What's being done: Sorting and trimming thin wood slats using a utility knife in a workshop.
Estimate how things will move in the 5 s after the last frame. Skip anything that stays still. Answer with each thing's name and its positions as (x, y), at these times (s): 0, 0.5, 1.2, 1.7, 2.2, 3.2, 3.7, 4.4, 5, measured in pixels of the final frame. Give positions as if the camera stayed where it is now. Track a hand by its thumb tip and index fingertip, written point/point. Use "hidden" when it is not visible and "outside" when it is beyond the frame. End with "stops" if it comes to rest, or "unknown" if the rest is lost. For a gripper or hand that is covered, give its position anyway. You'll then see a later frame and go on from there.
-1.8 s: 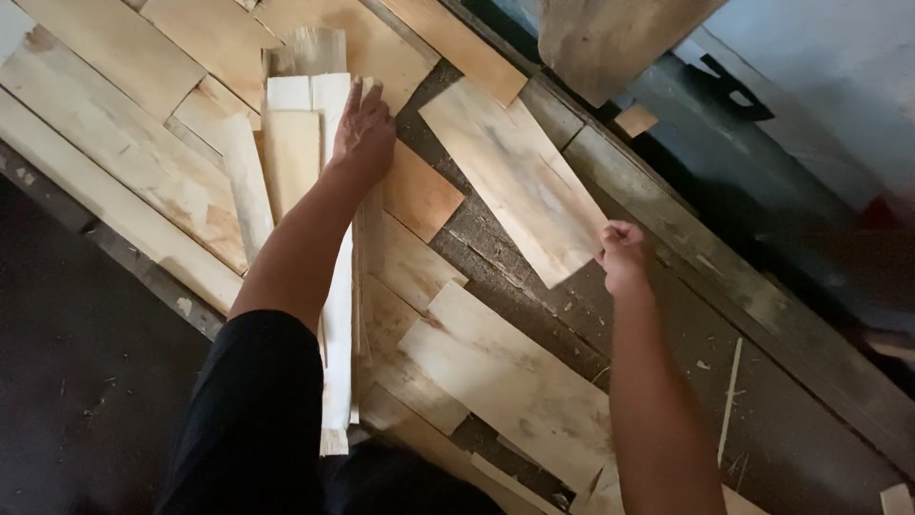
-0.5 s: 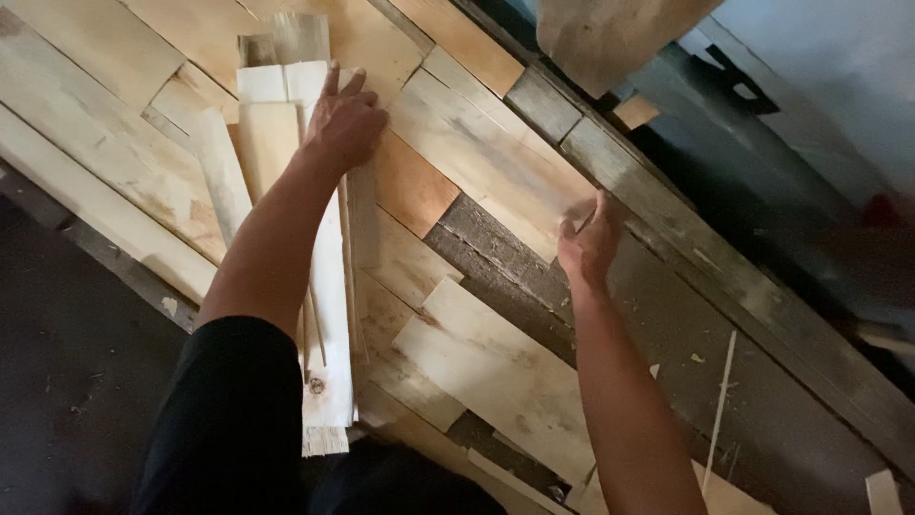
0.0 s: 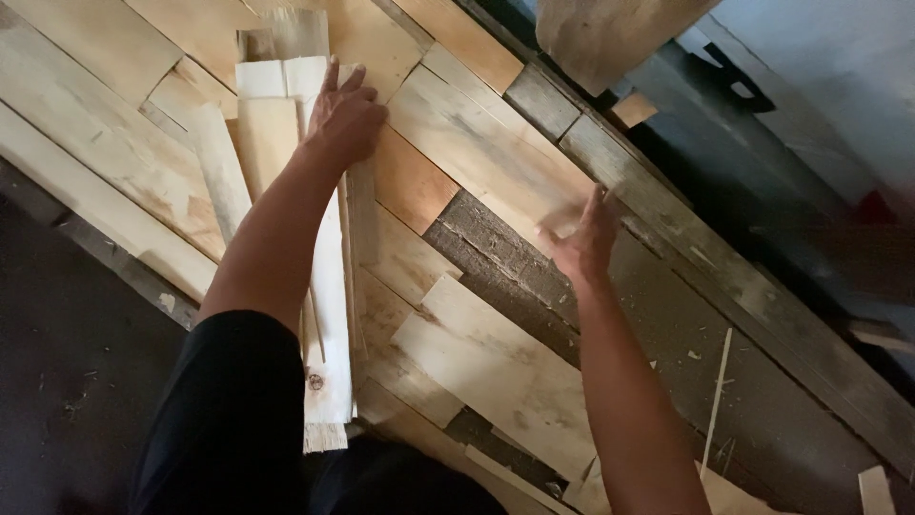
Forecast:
wide pale veneer sheet with brown knot: (503, 375) (503, 375) (510, 378) (658, 345) (687, 304) (680, 296) (668, 298) (663, 285) (663, 285)
red utility knife: (649, 425) (649, 425) (649, 425) (649, 425) (649, 425) (649, 425) (649, 425) (649, 425) (655, 394)
left hand: (375, 126)/(381, 126) (376, 131)/(379, 128) (505, 236)/(525, 208) (541, 243)/(549, 227) (537, 241)/(590, 233) (535, 243)/(592, 243) (535, 243)/(592, 245) (538, 242)/(582, 219) (543, 293)/(559, 249)
right hand: (540, 230)/(604, 180) (532, 249)/(599, 194) (540, 369)/(551, 351) (717, 328)/(711, 320) (729, 274)/(722, 272) (746, 309)/(761, 290) (747, 356)/(768, 354) (739, 375)/(779, 380) (637, 398)/(665, 397)

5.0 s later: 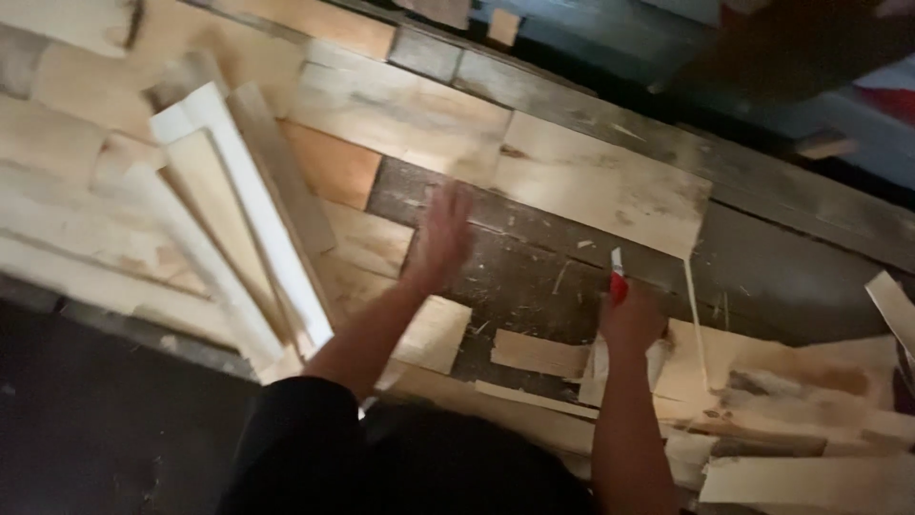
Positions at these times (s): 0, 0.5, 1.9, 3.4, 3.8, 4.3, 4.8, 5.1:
red utility knife: (618, 283) (623, 325) (672, 451) (683, 465) (660, 457) (580, 448) (578, 431) (653, 430)
long pale slat with grey stain: (209, 260) (209, 260) (153, 252) (159, 279) (171, 292) (149, 273) (211, 282) (211, 282)
left hand: (475, 230)/(470, 186) (304, 317)/(248, 310) (225, 324)/(174, 328) (230, 304)/(211, 315) (236, 313)/(229, 324) (235, 319)/(203, 326) (286, 317)/(222, 316) (417, 369)/(401, 351)
right hand: (603, 293)/(628, 282) (614, 343)/(630, 323) (655, 455)/(680, 447) (670, 462)/(694, 457) (647, 458)/(667, 450) (574, 458)/(588, 438) (580, 445)/(588, 424) (638, 426)/(657, 416)

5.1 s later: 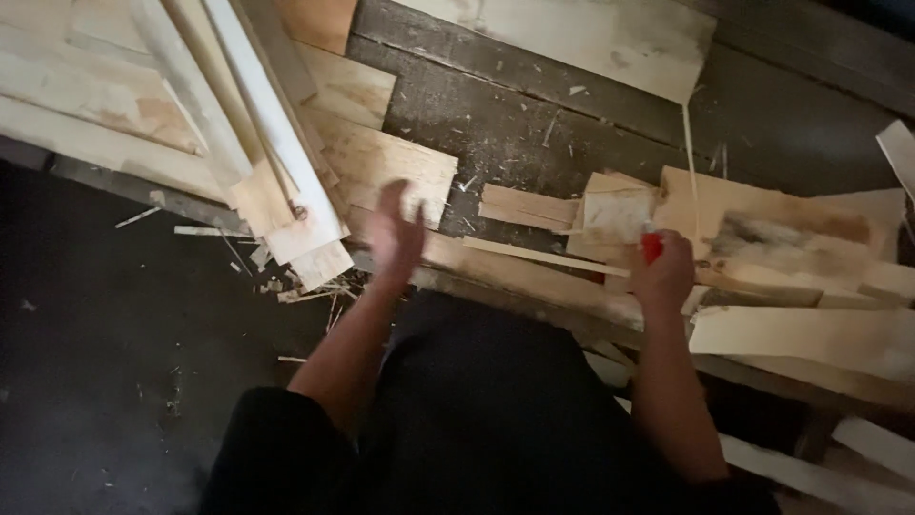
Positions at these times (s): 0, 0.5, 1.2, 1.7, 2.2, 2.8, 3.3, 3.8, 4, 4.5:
red utility knife: (652, 246) (661, 244) (669, 254) (672, 258) (711, 213) (746, 231) (848, 303) (619, 275) (595, 271) (579, 275)
short pale speckled slat: (618, 213) (616, 206) (614, 199) (537, 192) (505, 197) (495, 235) (563, 222) (598, 213) (590, 215) (590, 215)
thin wood stick: (692, 172) (692, 172) (692, 172) (692, 172) (692, 172) (710, 157) (828, 192) hidden hidden hidden
narrow pale wood strip: (550, 257) (550, 257) (550, 257) (550, 257) (550, 257) (550, 257) (550, 257) (550, 257) (511, 251) (431, 303)
left hand: (417, 198)/(400, 177) (590, 219)/(585, 202) (589, 200)/(588, 200) (451, 169)/(452, 157) (410, 178)/(405, 170) (404, 231)/(400, 223) (480, 220)/(480, 215) (503, 198)/(499, 182) (428, 242)/(434, 236) (392, 299)/(402, 293)
right hand: (637, 245)/(656, 234) (639, 248)/(675, 237) (657, 248)/(694, 241) (661, 247)/(685, 245) (700, 221)/(724, 212) (735, 250)/(763, 240) (826, 308)/(842, 306) (614, 280)/(615, 259) (589, 282)/(597, 258) (570, 285)/(574, 265)

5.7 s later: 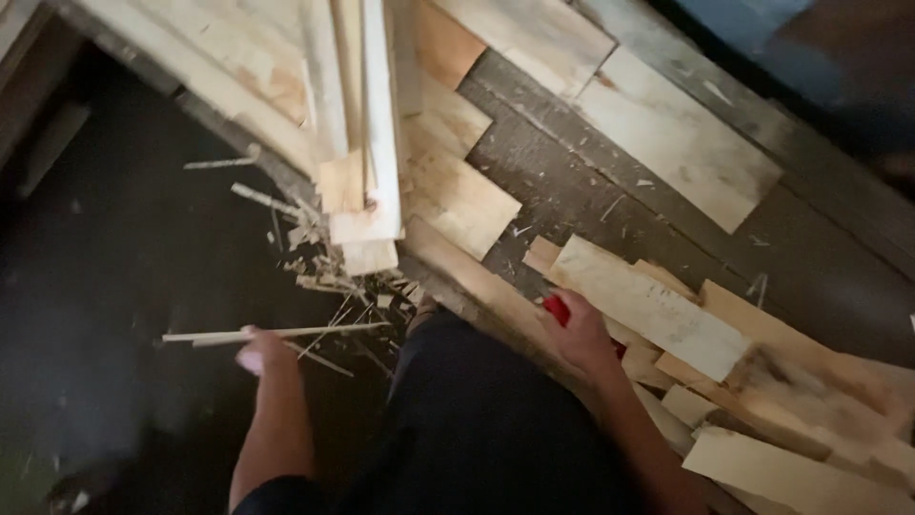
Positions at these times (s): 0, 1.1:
red utility knife: (555, 308) (764, 235)
left hand: (245, 328)/(262, 346) (581, 138)/(603, 106)
right hand: (538, 313)/(552, 291) (743, 238)/(787, 226)

